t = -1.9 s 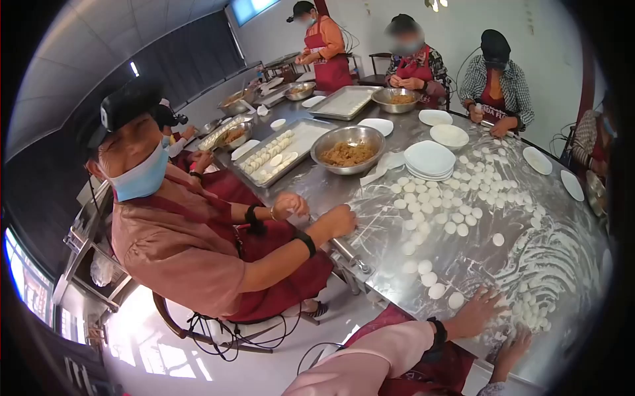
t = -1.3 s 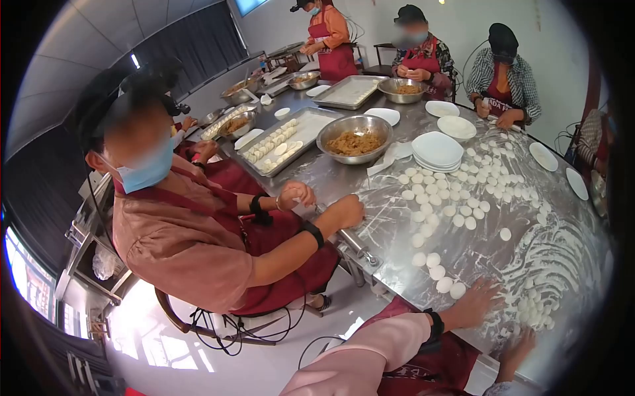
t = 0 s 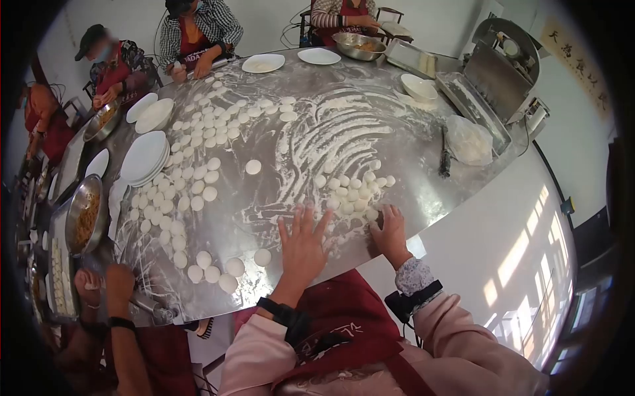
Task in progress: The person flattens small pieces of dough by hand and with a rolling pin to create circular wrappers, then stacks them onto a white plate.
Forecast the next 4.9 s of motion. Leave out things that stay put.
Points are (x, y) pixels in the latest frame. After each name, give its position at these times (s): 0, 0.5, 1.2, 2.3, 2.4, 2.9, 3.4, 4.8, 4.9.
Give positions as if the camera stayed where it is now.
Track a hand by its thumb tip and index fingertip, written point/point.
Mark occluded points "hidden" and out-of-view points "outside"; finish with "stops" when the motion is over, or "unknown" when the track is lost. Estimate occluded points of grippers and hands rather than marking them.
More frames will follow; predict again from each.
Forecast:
small white dough piece: hidden hidden (305, 259) (241, 266) stops
small white dough piece: hidden hidden hidden hidden hidden hidden (311, 243) (256, 251) (256, 251)
left hand: (331, 239)/(330, 211) (292, 224)/(284, 195) (292, 233)/(287, 208) (329, 219)/(321, 182) (332, 226)/(325, 195) (295, 227)/(288, 200) (299, 208)/(291, 178) (338, 226)/(337, 197) (323, 226)/(320, 198)
right hand: (373, 221)/(380, 207) (308, 258)/(308, 243) (309, 258)/(312, 242) (335, 223)/(339, 207) (340, 214)/(341, 197) (314, 253)/(316, 236) (318, 247)/(316, 234) (353, 206)/(357, 191) (346, 223)/(352, 207)

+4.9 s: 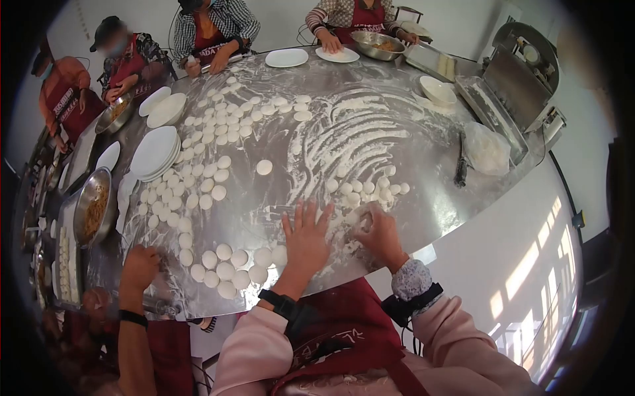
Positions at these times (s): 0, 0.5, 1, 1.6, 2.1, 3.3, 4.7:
small white dough piece: hidden hidden hidden hidden hidden (289, 269) (217, 284)
left hand: (332, 232)/(330, 204) (356, 227)/(359, 197) (300, 236)/(292, 207) (300, 186)/(285, 161) (329, 237)/(338, 210) (253, 236)/(239, 206) (279, 232)/(266, 203)
right hand: (356, 231)/(363, 215) (377, 233)/(377, 228) (376, 237)/(375, 230) (370, 239)/(370, 233) (370, 240)/(371, 232) (311, 268)/(307, 248) (305, 263)/(302, 246)

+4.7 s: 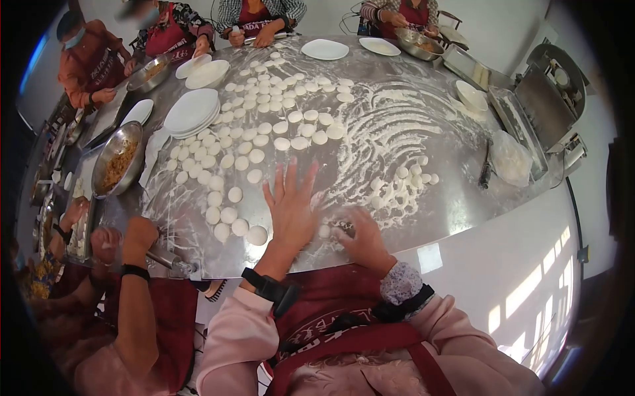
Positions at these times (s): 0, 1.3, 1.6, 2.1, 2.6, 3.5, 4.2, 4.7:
small white dough piece: (324, 231) (273, 251) stops
small white dough piece: hidden hidden hidden hidden hidden hidden (381, 215) (345, 203)
left hand: (319, 198)/(312, 167) (359, 211)/(361, 181) (325, 207)/(324, 181) (359, 202)/(364, 175) (347, 194)/(345, 164) (368, 195)/(370, 164) (344, 204)/(347, 175) (385, 205)/(391, 176)
right hand: (339, 232)/(339, 215) (378, 193)/(382, 178) (341, 223)/(346, 212) (403, 179)/(406, 164) (347, 227)/(347, 214) (372, 223)/(372, 209) (359, 228)/(361, 214) (425, 185)/(428, 169)

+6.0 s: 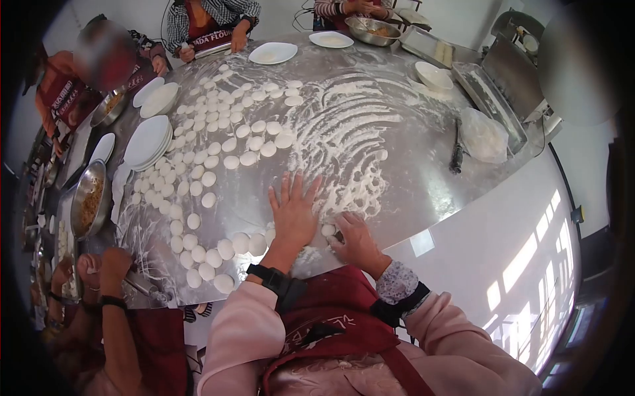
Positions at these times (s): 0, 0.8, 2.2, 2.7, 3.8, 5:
small white dough piece: (328, 230) (285, 235) hidden hidden hidden hidden
left hand: (319, 204)/(319, 176) (335, 213)/(339, 186) (250, 271)/(227, 243) (241, 237)/(227, 208) (218, 267)/(201, 251) (187, 309)/(186, 306)
right hand: (333, 235)/(334, 219) (353, 230)/(358, 218) (273, 275)/(256, 250) (316, 281)/(296, 261) (328, 195)/(334, 160) (309, 213)/(305, 183)

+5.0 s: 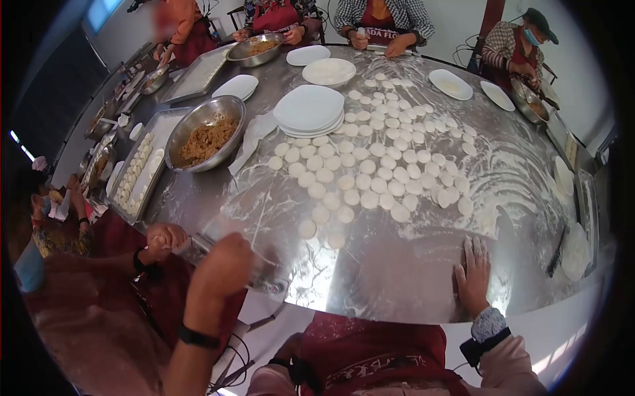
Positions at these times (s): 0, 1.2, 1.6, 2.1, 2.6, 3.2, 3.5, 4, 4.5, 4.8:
white plate: (309, 107) (309, 107) (309, 107) (309, 107) (309, 107) (309, 107) (309, 107) (309, 107) (310, 119) (304, 165)
left hand: (286, 305)/(286, 300) (268, 296)/(269, 296) (307, 325)/(308, 319) (329, 187)/(317, 167) (334, 175)/(312, 156) (368, 177)/(361, 156) (357, 159)/(342, 144) (311, 136)/(311, 127) (318, 149)/(318, 146) (308, 204)/(309, 202)
right hand: (460, 269)/(470, 241) (464, 268)/(470, 243) (386, 295)/(390, 268) (357, 264)/(357, 235) (415, 292)/(428, 266) (417, 291)/(429, 266) (416, 291)/(428, 264) (417, 290)/(427, 265) stops

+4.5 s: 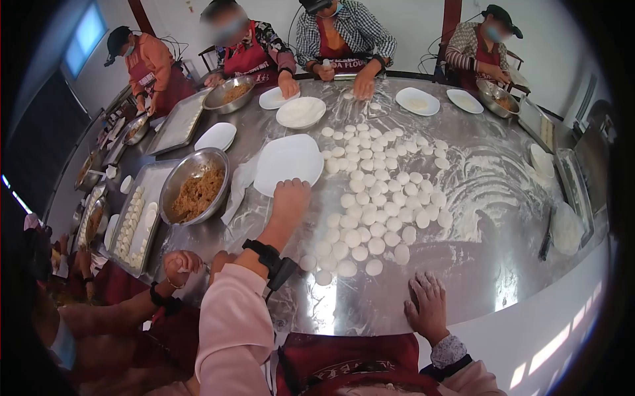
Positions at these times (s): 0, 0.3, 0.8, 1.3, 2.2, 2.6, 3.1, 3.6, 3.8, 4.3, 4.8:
white plate: (289, 164) (289, 209) (282, 219) stops
steel rolling pin with white handle: (238, 307) (238, 307) (238, 307) (238, 307) (238, 307) (238, 307) (238, 307) (238, 307) (238, 307) (243, 269) (345, 325)
left hand: (300, 194)/(300, 192) (298, 245)/(298, 243) (313, 269)/(295, 254) (357, 295)/(344, 268) (248, 312)/(230, 297) (242, 328)/(233, 317) (245, 328)/(238, 318) (241, 318)/(224, 309) (244, 296)/(211, 282) (253, 273)/(220, 257) (353, 335)/(366, 315)
right hand: (409, 304)/(414, 282) (411, 305)/(415, 284) (410, 307)/(415, 286) (385, 326)/(386, 303) (386, 298)/(399, 274) (458, 296)/(467, 282) (455, 297)/(464, 281) stops

